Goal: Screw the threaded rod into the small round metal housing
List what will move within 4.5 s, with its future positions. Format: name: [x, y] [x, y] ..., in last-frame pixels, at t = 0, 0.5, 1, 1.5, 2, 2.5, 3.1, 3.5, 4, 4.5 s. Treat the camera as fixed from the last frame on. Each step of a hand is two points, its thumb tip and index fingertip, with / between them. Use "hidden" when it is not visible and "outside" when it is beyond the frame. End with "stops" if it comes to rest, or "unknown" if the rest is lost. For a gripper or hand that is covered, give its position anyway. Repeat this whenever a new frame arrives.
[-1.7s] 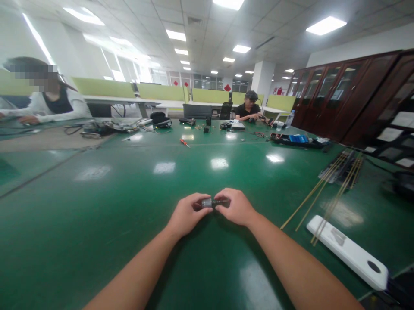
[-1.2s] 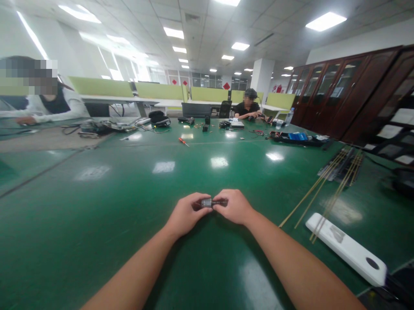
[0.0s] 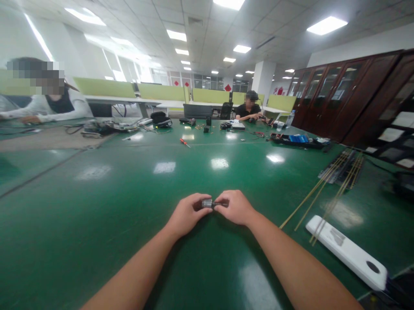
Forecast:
right hand: [216, 208]/[214, 206] [216, 208]/[214, 206] [217, 208]/[215, 206] [217, 208]/[216, 206] [218, 208]/[217, 205] [219, 206]/[217, 204] [220, 205]/[219, 204] [221, 205]/[219, 203] stops

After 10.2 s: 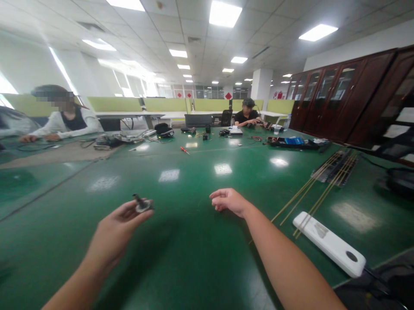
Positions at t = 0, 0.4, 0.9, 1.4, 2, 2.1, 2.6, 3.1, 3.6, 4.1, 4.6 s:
round metal housing with threaded rod: [142, 205] [200, 198] stops
left hand: [150, 211]/[145, 203] [203, 202]/[201, 191] [201, 207]/[201, 199] stops
right hand: [213, 203]/[211, 199] [212, 207]/[212, 189] [208, 208]/[205, 200] [206, 207]/[204, 204] [205, 207]/[204, 206] [206, 206]/[204, 207] [207, 206]/[205, 206] stops

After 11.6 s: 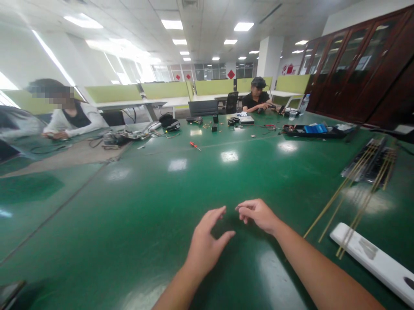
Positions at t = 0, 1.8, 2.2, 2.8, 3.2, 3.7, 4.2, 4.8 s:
right hand: [238, 210]/[236, 212] [228, 223]/[228, 227] [228, 220]/[228, 223] [233, 218]/[228, 202] [234, 217]/[229, 206] [230, 216]/[229, 212] [231, 213]/[229, 212] [232, 212]/[231, 212]

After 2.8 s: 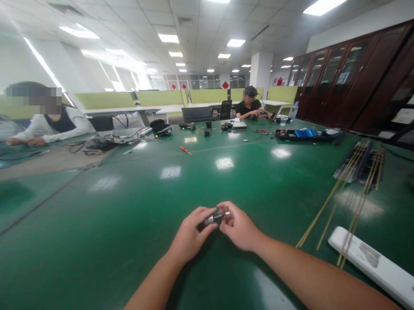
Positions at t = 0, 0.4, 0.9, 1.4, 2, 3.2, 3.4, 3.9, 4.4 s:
right hand: [222, 227]/[217, 209] [223, 226]/[218, 214] [219, 225]/[217, 220] [220, 221]/[218, 220] [221, 220]/[220, 220] stops

